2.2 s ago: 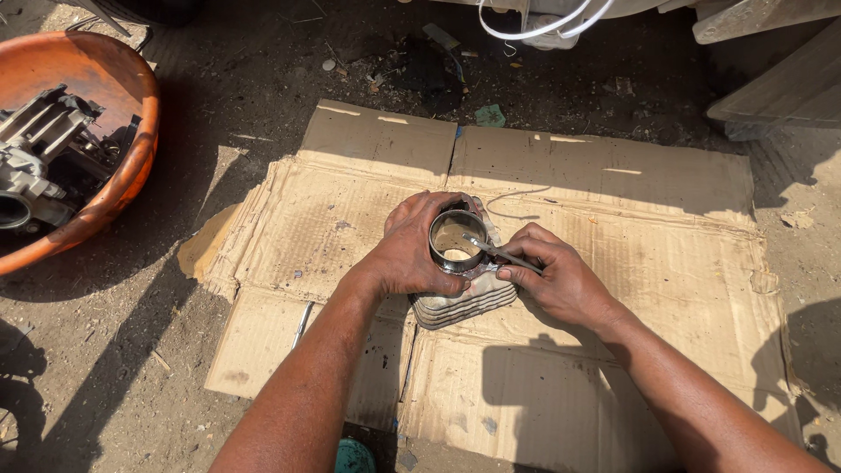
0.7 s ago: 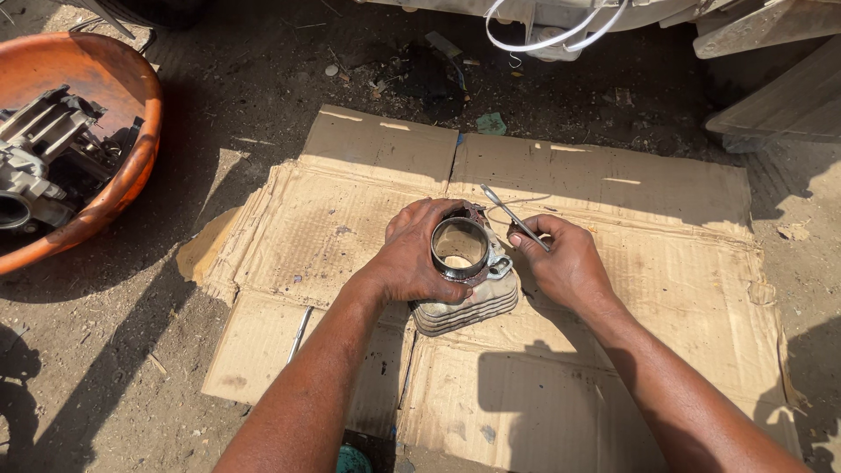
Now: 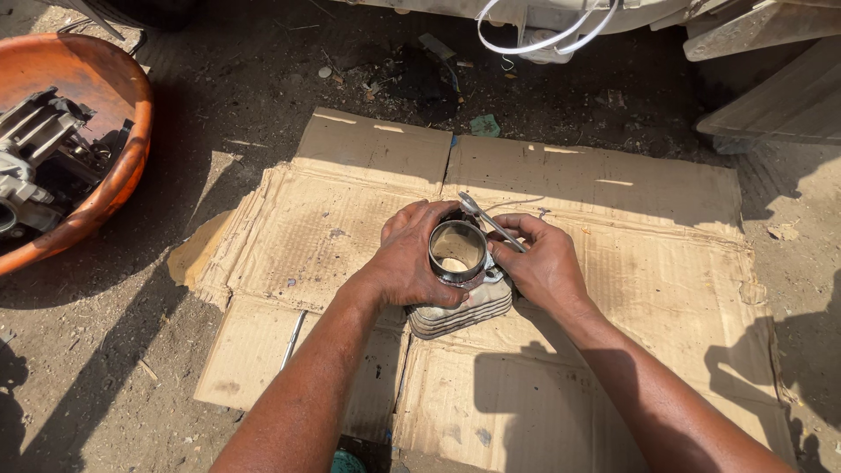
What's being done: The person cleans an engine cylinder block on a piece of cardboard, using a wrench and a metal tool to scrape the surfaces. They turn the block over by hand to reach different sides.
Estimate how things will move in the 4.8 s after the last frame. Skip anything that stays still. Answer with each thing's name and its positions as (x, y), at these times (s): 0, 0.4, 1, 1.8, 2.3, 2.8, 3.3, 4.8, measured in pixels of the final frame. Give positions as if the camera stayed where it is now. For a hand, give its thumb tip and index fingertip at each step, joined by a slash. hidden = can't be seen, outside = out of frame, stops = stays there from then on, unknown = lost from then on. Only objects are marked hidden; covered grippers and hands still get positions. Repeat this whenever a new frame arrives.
finned engine cylinder block: (460, 279) (461, 278) (457, 270) (462, 278) (459, 277) (462, 277) (459, 278) (444, 262)
silver open-ended wrench: (497, 226) (498, 221) (555, 281) stops
flat metal scraper blade: hidden hidden (362, 331) (532, 252) (502, 273) (512, 280) (486, 360) (526, 282)
left hand: (457, 307)/(456, 204) (462, 310)/(460, 206) (363, 312)/(353, 314) (475, 291)/(474, 213) (478, 288)/(474, 217) (476, 292)/(473, 220) (477, 298)/(446, 227) (462, 281)/(472, 196)
right hand: (491, 244)/(495, 225) (498, 232)/(511, 218) (543, 253)/(560, 228) (535, 248)/(542, 227) (503, 266)/(505, 257) (504, 272)/(516, 271) (486, 353)/(492, 340) (532, 284)/(514, 282)

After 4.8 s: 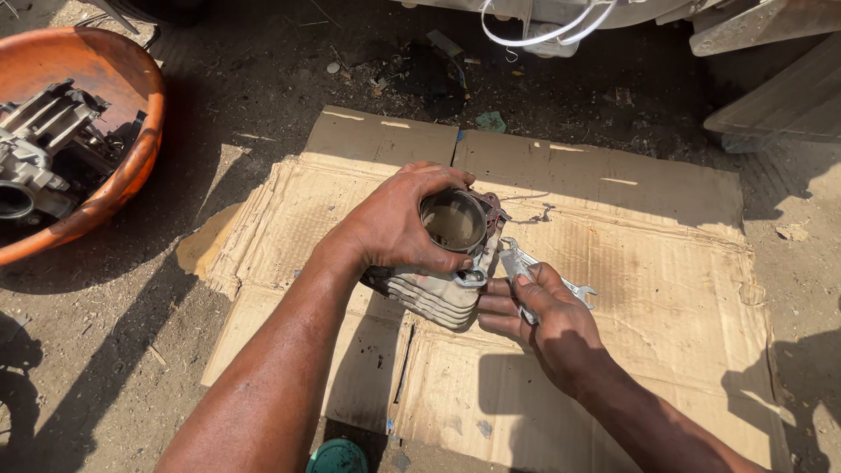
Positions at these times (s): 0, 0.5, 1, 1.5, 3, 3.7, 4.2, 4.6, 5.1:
finned engine cylinder block: (440, 260) (460, 292) (460, 294) (459, 290) (439, 273) (449, 263) stops
silver open-ended wrench: (552, 275) (552, 275) (552, 275) (552, 275) (555, 255) (548, 268) (544, 267) (527, 276) (567, 246)
flat metal scraper blade: (520, 279) (518, 283) (493, 281) (528, 280) (584, 366) stops
left hand: (456, 277)/(466, 195) (462, 324)/(473, 221) (463, 322)/(463, 236) (461, 323)/(462, 236) (447, 281)/(434, 250) (456, 282)/(427, 209) stops
right hand: (526, 281)/(509, 280) (506, 289)/(525, 288) (491, 298)/(506, 295) (532, 280)/(544, 284) (560, 281)/(549, 251) (549, 285)/(553, 240) (543, 270)/(545, 225) (538, 285)/(533, 249) (558, 261)/(559, 215)

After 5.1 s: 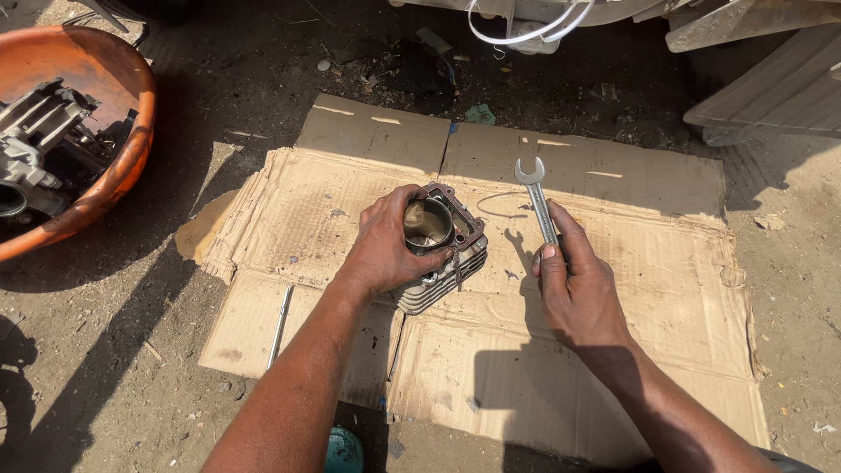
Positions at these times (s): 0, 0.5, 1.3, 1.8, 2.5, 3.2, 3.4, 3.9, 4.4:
finned engine cylinder block: (439, 247) (438, 249) (434, 251) (433, 248) (412, 239) (414, 238) (414, 241) (411, 244) (418, 241)
silver open-ended wrench: (543, 215) (509, 251) (497, 266) (502, 259) (520, 247) (515, 212) (495, 236) (486, 257) (506, 209)
left hand: (444, 266)/(417, 196) (448, 269)/(418, 189) (448, 271)/(417, 192) (453, 254)/(413, 203) (408, 269)/(400, 175) (425, 267)/(404, 185) (423, 271)/(405, 185) (418, 280)/(405, 187) (418, 279)/(404, 188)
right hand: (540, 242)/(540, 199) (507, 273)/(509, 237) (504, 281)/(500, 246) (515, 266)/(509, 239) (540, 271)/(520, 247) (525, 234)/(519, 212) (511, 251)/(508, 246) (499, 266)/(499, 262) (515, 223)/(508, 208)

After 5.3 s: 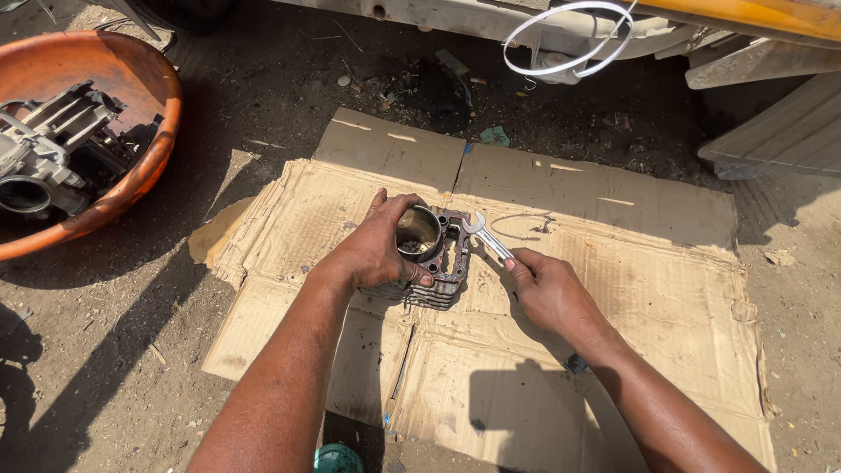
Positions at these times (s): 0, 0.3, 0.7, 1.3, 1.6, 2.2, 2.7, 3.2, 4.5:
silver open-ended wrench: (501, 251) (494, 259) (524, 220) (526, 220) (528, 239) (530, 252) (504, 275) (507, 264) (514, 256)
left hand: (432, 289)/(425, 199) (432, 288)/(424, 197) (431, 287)/(424, 198) (454, 266)/(389, 191) (450, 243)/(386, 212) (433, 284)/(399, 186) (447, 298)/(411, 195) (438, 303)/(411, 199) (438, 304)/(415, 199)
right hand: (511, 253)/(511, 241) (507, 261)/(506, 250) (533, 244)/(528, 236) (534, 247)/(536, 239) (537, 260)/(538, 253) (538, 279)/(532, 267) (525, 287)/(522, 288) (523, 276)/(524, 272) (528, 271)/(527, 266)

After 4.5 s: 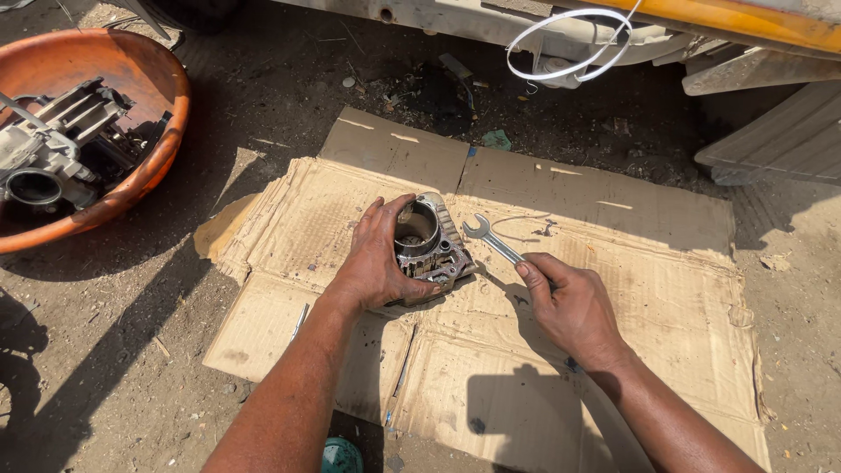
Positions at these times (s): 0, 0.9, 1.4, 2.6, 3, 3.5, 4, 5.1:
finned engine cylinder block: (427, 250) (429, 248) (410, 245) (436, 252) (432, 248) (440, 257) (437, 258) (432, 257)
silver open-ended wrench: (509, 254) (512, 269) (566, 271) stops
flat metal scraper blade: (574, 361) (574, 361) (574, 361) (536, 276) (512, 273) (501, 280) (489, 262) (517, 327)
left hand: (435, 305)/(412, 202) (454, 290)/(411, 196) (470, 257)/(456, 248) (415, 266)/(438, 187) (454, 238)/(419, 209) (460, 303)/(432, 211) (459, 305)/(431, 214) (452, 270)/(464, 262)
right hand: (523, 272)/(522, 267) (518, 274)/(522, 279) (567, 285)/(577, 282) (544, 281)/(545, 271) (509, 275)/(504, 265) (485, 286)/(499, 274) (474, 270)/(487, 261) (517, 323)/(521, 313)

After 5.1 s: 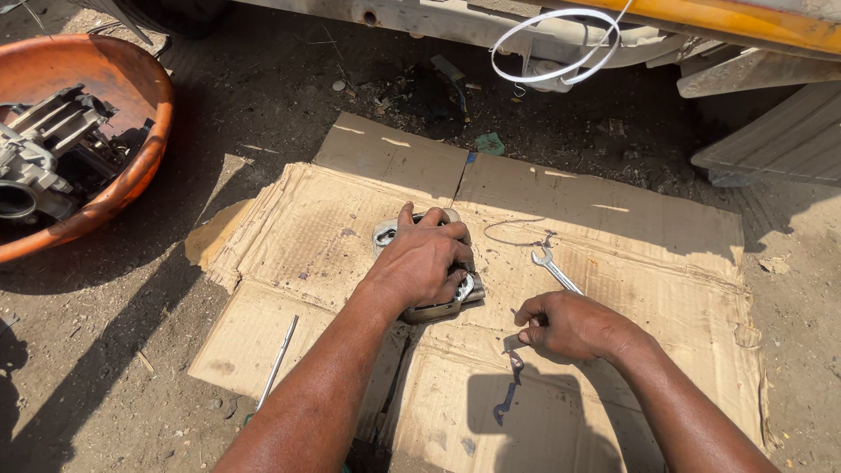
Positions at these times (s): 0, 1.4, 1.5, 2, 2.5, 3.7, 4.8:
finned engine cylinder block: (431, 267) (431, 269) (431, 267) (443, 306) (446, 297) (445, 299) (453, 302)
flat metal scraper blade: (519, 340) (487, 283) (485, 282) (505, 300) (535, 333) (471, 295) (478, 294)
left hand: (451, 281)/(463, 272) (457, 286)/(417, 220) (458, 279)/(419, 220) (451, 326)/(467, 257) (443, 327)/(449, 235) (450, 297)/(445, 238) (435, 288)/(443, 239)
right hand: (519, 335)/(523, 324) (470, 283)/(475, 287) (470, 286)/(475, 292) (504, 289)/(498, 298) (591, 307)/(597, 292) (468, 309)/(471, 293) (484, 303)/(488, 296)

